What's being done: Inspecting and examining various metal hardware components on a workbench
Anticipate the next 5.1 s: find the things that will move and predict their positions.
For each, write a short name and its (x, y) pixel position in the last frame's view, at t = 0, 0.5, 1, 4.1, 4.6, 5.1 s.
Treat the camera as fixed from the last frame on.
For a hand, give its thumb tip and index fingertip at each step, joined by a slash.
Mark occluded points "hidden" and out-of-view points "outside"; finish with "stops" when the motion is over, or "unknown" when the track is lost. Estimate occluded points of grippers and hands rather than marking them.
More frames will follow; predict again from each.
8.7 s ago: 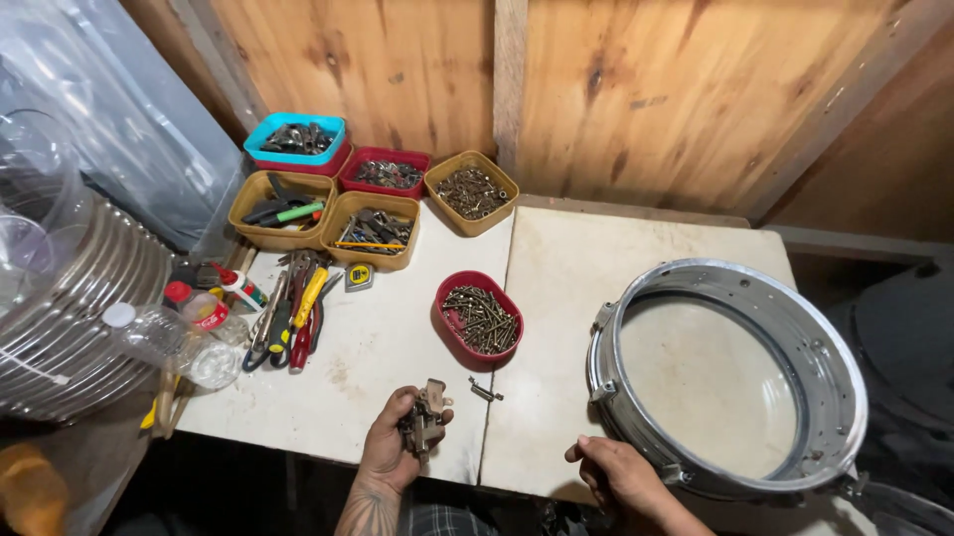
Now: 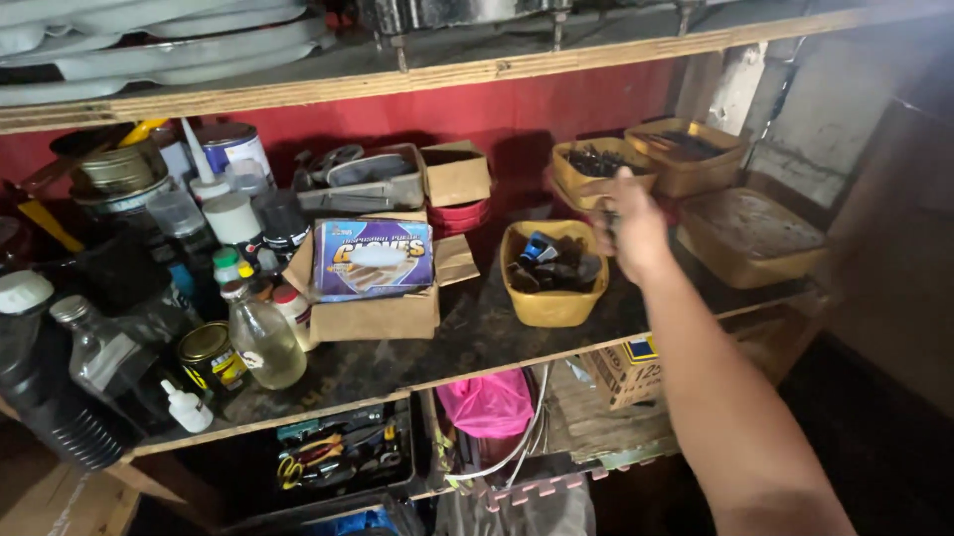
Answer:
bunch of metal drum hardware parts: hidden (453, 381) (557, 268) hidden hidden hidden
right hand: (621, 178)/(579, 194) (638, 263)/(613, 253) (611, 269)/(596, 254) unknown

